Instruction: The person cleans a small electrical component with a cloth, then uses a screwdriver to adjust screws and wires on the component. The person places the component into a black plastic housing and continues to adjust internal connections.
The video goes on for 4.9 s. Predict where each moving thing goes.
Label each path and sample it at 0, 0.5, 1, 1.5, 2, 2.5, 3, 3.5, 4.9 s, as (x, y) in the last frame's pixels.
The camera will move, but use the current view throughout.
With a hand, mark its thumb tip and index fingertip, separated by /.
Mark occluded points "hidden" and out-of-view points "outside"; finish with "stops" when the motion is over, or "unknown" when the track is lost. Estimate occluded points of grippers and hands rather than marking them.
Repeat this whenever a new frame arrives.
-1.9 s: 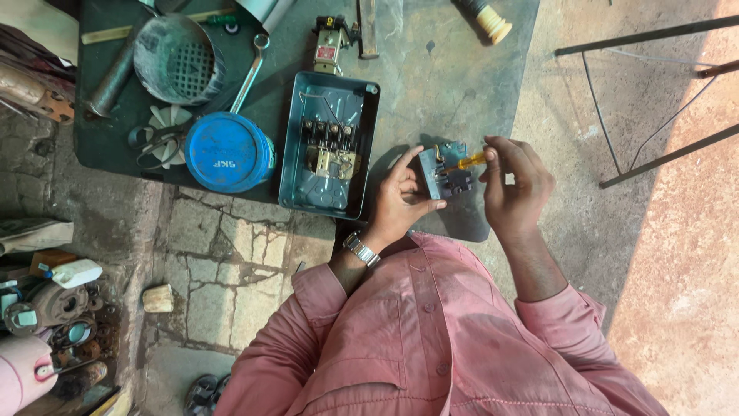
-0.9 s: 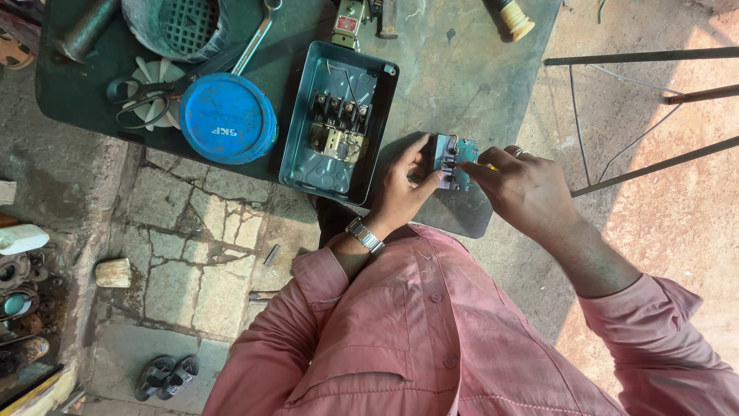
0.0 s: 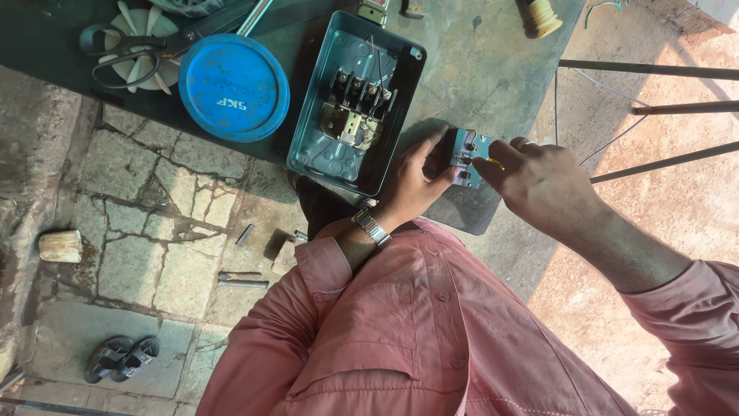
small electrical relay component: (466, 158) (467, 160) (465, 158) (463, 157) (470, 160) (489, 159) stops
yellow-handled screwdriver: (485, 162) (480, 163) (496, 160) (512, 156) (530, 152) (531, 156) (520, 141) (511, 136) hidden
left hand: (457, 172)/(445, 126) (458, 173)/(445, 129) (459, 171)/(447, 127) (457, 172)/(446, 128) (462, 172)/(446, 125) (495, 155)/(493, 117) (492, 147)/(497, 131) (491, 149)/(497, 133) (488, 148)/(486, 130)
right hand: (492, 179)/(478, 162) (500, 176)/(478, 161) (499, 176)/(485, 166) (493, 169)/(483, 163) (521, 160)/(516, 151) (527, 161)/(526, 149) (520, 148)/(523, 141) (514, 144)/(521, 140) (512, 140)/(501, 132)

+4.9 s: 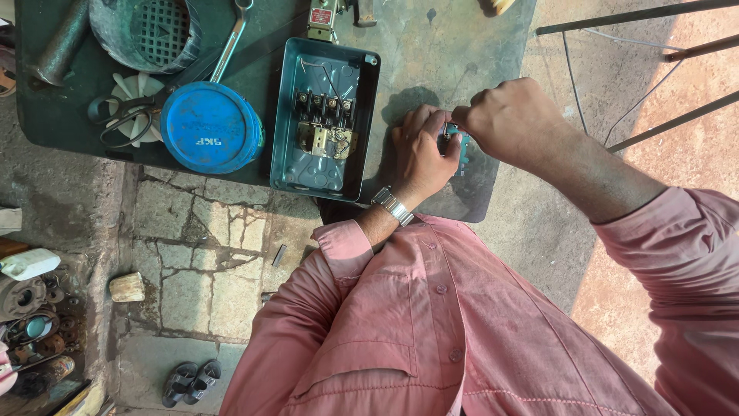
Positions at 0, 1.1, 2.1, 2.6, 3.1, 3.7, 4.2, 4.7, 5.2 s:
small electrical relay component: (456, 146) (452, 144) (447, 133) (452, 126) (446, 128) (444, 129) (453, 141) (449, 134) (449, 135)
yellow-handled screwdriver: hidden hidden hidden (458, 113) (458, 115) (459, 118) (511, 140) (483, 165) (473, 160)
left hand: (457, 137)/(451, 120) (455, 140)/(445, 124) (450, 132)/(442, 118) (453, 130)/(447, 116) (452, 130)/(444, 118) (452, 131)/(443, 115) (448, 172)/(461, 135) (461, 167)/(458, 151) (461, 165)/(458, 152)
right hand: (477, 126)/(467, 119) (465, 127)/(447, 106) (495, 129)/(481, 118) (462, 105)/(474, 110) (488, 127)/(474, 119) (459, 121)/(472, 128) (492, 144)/(496, 135) (484, 169)/(482, 165) (486, 167)/(479, 162)

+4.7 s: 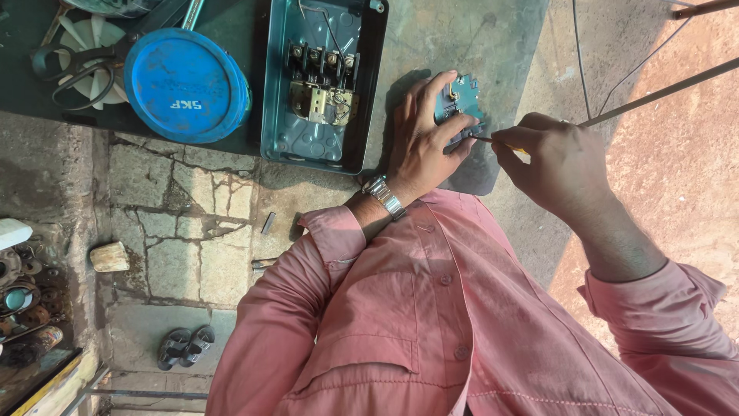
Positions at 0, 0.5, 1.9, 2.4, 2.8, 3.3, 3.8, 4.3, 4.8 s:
yellow-handled screwdriver: (497, 142) (486, 137) (476, 140) hidden hidden hidden hidden hidden (478, 134)
right hand: (497, 147)/(495, 142) (499, 145)/(492, 139) (481, 147)/(480, 130) (488, 138)/(476, 128) (472, 148)/(456, 133) (468, 151)/(464, 135) (473, 149)/(462, 133) (497, 147)/(496, 139) (496, 139)/(481, 126)

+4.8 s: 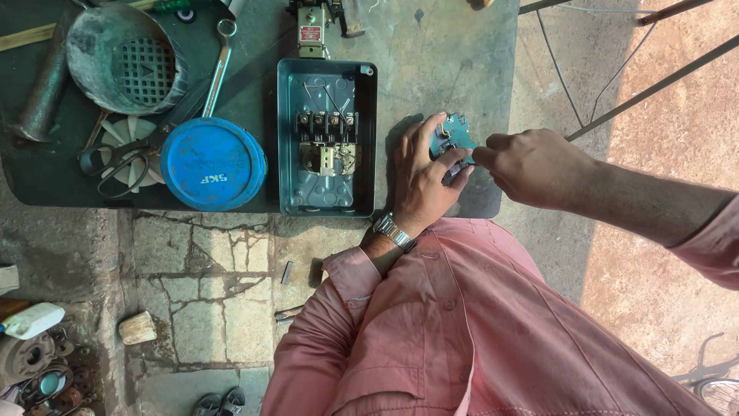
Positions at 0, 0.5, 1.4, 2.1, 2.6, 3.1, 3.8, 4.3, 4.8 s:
small electrical relay component: (454, 140) (454, 139) (454, 138) (454, 138) (458, 139) (457, 138) (459, 136) (456, 138) (467, 151)
yellow-handled screwdriver: (472, 163) (475, 165) (474, 164) (473, 164) (485, 163) (482, 162) (481, 161) (480, 160) (571, 104)
left hand: (468, 172)/(466, 154) (469, 172)/(467, 155) (469, 171)/(466, 155) (468, 170)/(466, 153) (473, 172)/(469, 154) (474, 169)/(469, 152) (476, 168)/(471, 150) (471, 169)/(469, 151) (476, 176)/(467, 110)
right hand: (490, 165)/(474, 155) (485, 178)/(482, 164) (492, 180)/(481, 159) (511, 154)/(487, 154) (485, 163)/(496, 171) (489, 171)/(494, 168) (503, 163)/(499, 162) (486, 163)/(496, 164) (555, 109)/(559, 113)

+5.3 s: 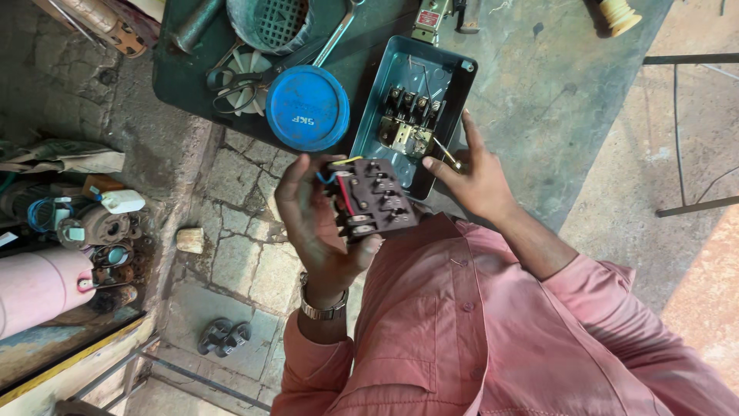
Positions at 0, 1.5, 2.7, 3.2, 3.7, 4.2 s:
small electrical relay component: (369, 198) (393, 179) (392, 181) (394, 152) (432, 125) (431, 131)
yellow-handled screwdriver: (450, 156) (508, 86) (493, 118) (515, 125) (559, 131) (568, 121)
black housing with contactor: (413, 118) (474, 141) (461, 141) (467, 141) (490, 147) (487, 142)
left hand: (384, 237)/(308, 163) (402, 208)/(336, 152) (407, 212)/(340, 151) (408, 185)/(349, 114) (426, 160)/(416, 54) (426, 164)/(413, 52)
right hand: (440, 167)/(472, 119) (493, 103)/(504, 90) (490, 131)/(497, 118) (503, 134)/(514, 111) (557, 148)/(547, 136) (555, 135)/(547, 121)

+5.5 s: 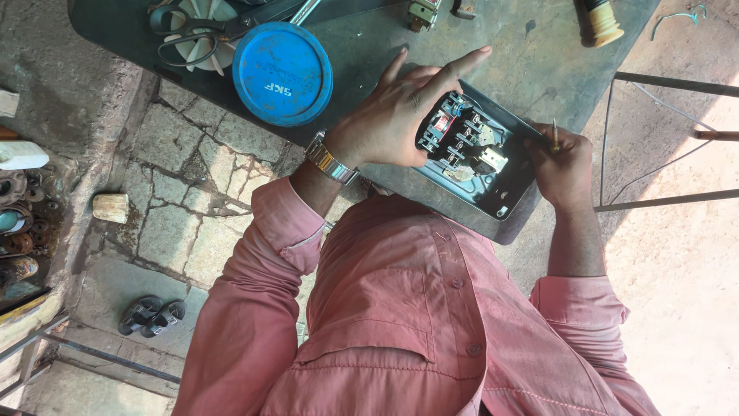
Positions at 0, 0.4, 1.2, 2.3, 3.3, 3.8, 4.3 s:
yellow-handled screwdriver: (555, 138) (558, 137) (562, 136) (511, 51) (476, 24) stops
left hand: (429, 156)/(476, 52) (423, 155)/(465, 52) (408, 145)/(408, 81) (348, 166)/(343, 151) (384, 139)/(379, 111) (386, 135)/(381, 110) (363, 126)/(359, 109)
right hand: (529, 141)/(523, 128) (531, 142)/(526, 129) (530, 142)/(527, 128) (508, 71)/(497, 34) outside outside outside

